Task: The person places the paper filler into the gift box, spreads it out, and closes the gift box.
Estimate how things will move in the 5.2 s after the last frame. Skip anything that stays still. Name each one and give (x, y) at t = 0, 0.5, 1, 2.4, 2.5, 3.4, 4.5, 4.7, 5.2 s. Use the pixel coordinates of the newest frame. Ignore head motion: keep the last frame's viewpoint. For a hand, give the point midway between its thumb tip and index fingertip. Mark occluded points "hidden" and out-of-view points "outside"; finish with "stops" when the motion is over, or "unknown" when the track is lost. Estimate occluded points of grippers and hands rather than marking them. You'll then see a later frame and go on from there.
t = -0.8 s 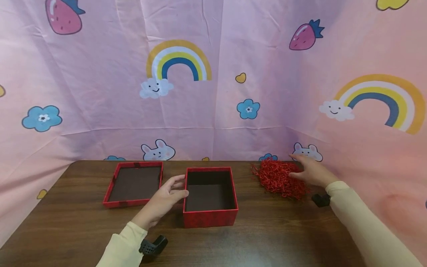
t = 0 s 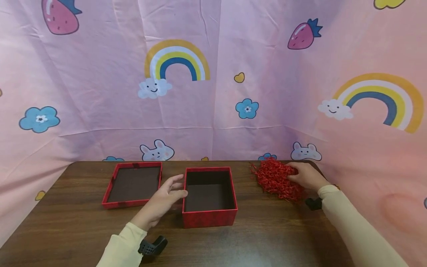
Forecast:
red shredded paper clump: (277, 175) (276, 172) (276, 166) (276, 149) (275, 148) (275, 146) (278, 141) (279, 140) (277, 134)
right hand: (278, 173) (278, 169) (278, 164) (280, 148) (280, 147) (279, 144) (283, 139) (284, 138) (284, 132)

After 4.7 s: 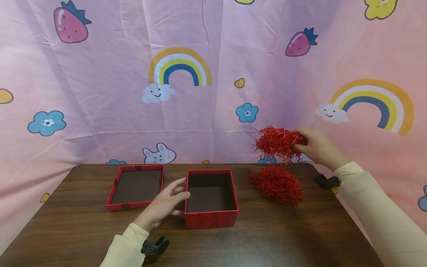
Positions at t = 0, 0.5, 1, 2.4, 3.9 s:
red shredded paper clump: (278, 142) (276, 136) (275, 129) (215, 163) (201, 200)
right hand: (283, 140) (282, 134) (281, 127) (221, 157) (198, 196)

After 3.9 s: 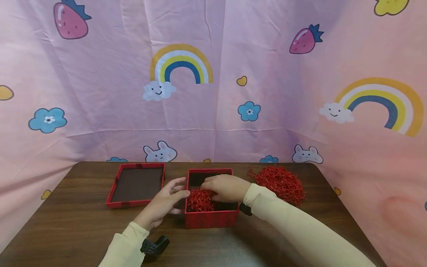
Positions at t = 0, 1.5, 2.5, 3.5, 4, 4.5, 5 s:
red shredded paper clump: (281, 183) (281, 183) (281, 183) (273, 187) (272, 189) (271, 185) (283, 171)
right hand: (198, 196) (228, 183) (277, 180) (276, 190) (275, 189) (276, 181) (285, 166)

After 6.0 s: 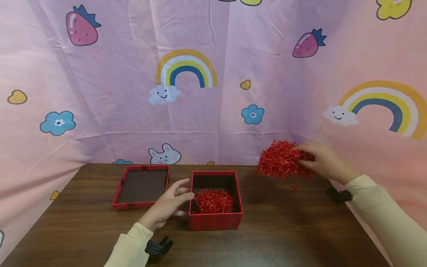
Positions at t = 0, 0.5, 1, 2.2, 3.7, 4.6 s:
red shredded paper clump: (283, 159) (279, 158) (270, 159) (225, 177) (206, 194) (212, 195)
right hand: (287, 157) (285, 157) (276, 158) (230, 171) (200, 194) (205, 185)

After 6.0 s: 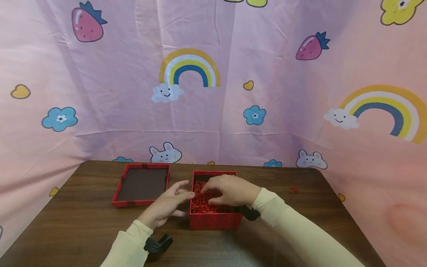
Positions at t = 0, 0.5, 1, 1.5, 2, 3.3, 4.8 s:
red shredded paper clump: (204, 200) (204, 200) (214, 198) stops
small red paper scrap: (294, 191) (294, 191) (294, 191) (294, 191) (294, 191) (296, 193) (229, 184)
right hand: (199, 197) (203, 204) (234, 182) (280, 186) (287, 190) (289, 196) (225, 183)

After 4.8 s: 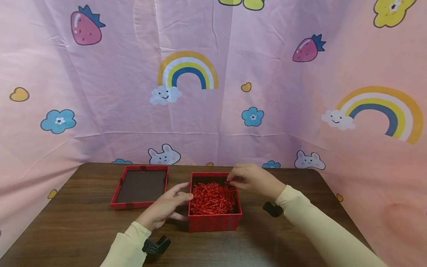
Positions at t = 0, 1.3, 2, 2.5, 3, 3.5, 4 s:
right hand: (223, 184) (226, 178) (233, 183) (229, 185) stops

